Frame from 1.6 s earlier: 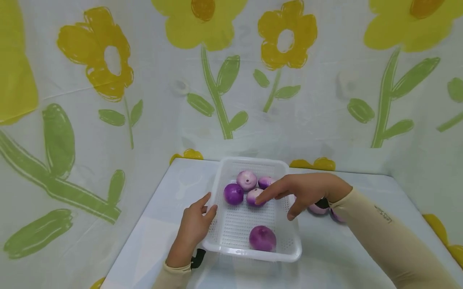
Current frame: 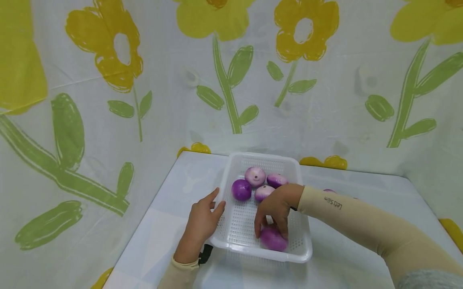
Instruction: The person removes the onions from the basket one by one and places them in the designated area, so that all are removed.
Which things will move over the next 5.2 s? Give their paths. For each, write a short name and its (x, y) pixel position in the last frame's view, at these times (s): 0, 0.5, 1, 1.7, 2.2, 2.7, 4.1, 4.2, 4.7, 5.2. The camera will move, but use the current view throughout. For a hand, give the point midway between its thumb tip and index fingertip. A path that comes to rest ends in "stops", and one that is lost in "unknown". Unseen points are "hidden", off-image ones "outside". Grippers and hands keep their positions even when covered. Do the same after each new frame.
magenta onion: (274, 238) (268, 231) (262, 222) (263, 211) (288, 209) (308, 209) (318, 218) (317, 219) (315, 221) (313, 222)
right hand: (271, 239) (265, 234) (257, 224) (260, 211) (287, 209) (309, 208) (318, 217) (316, 218) (313, 221) (310, 223)

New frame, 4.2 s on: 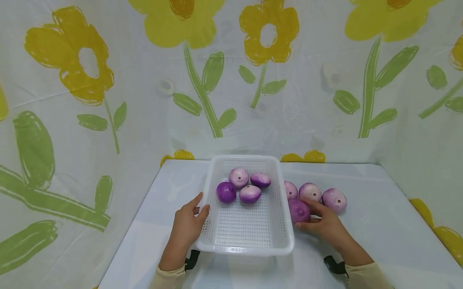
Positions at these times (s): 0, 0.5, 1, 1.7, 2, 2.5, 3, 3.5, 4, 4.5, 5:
right hand: (298, 212) (295, 215) (293, 217) (295, 217) (294, 217) (296, 217) (297, 218) (306, 224) (301, 212) (273, 194) (241, 191)

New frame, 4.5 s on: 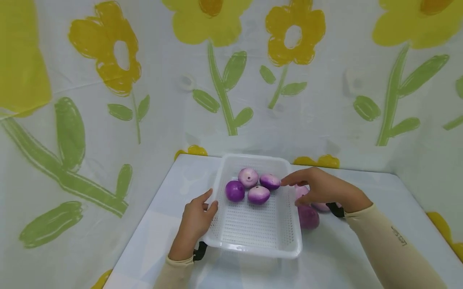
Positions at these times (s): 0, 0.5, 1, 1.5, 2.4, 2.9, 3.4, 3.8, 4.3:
deep purple onion: (234, 190) (234, 190) (234, 190) (236, 193) (235, 200) (233, 202) (237, 200) (240, 199) (262, 205)
right hand: (287, 195) (255, 189) (237, 192) (236, 194) (232, 204) (230, 204) (234, 201) (238, 200) (261, 204)

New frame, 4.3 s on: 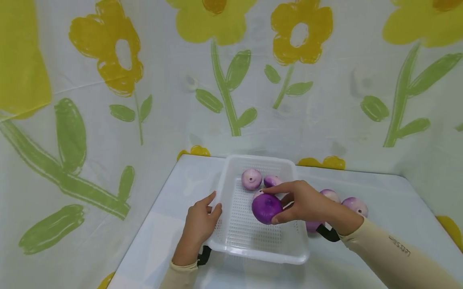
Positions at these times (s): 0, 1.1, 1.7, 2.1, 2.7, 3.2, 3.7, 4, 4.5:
deep purple onion: (267, 208) (335, 224) (341, 224) (341, 223) (339, 224) (336, 225) stops
right hand: (266, 208) (337, 225) (343, 224) (343, 225) (341, 226) (338, 227) stops

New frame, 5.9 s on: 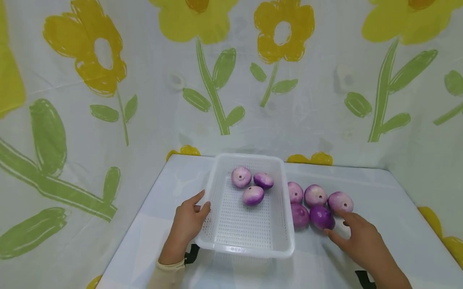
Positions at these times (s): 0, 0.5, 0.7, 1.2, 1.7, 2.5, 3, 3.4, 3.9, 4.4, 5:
pale purple-white onion: (253, 196) (253, 196) (253, 196) (253, 196) (253, 196) (249, 198) (249, 201) (243, 201) (244, 198) (261, 196) (315, 213)
right hand: (328, 222) (312, 200) (299, 187) (260, 179) (248, 186) (247, 199) (247, 203) (243, 201) (242, 198) (263, 196) (320, 215)

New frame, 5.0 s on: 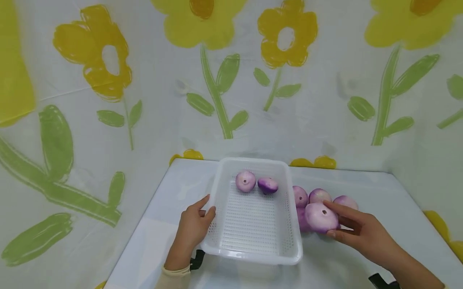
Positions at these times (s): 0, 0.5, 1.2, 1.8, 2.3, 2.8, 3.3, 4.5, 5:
pale purple-white onion: (321, 218) (348, 218) (358, 224) (359, 227) (354, 226) (352, 226) stops
right hand: (327, 219) (354, 219) (364, 224) (362, 227) (358, 228) (356, 228) (354, 230) (362, 234) (373, 236)

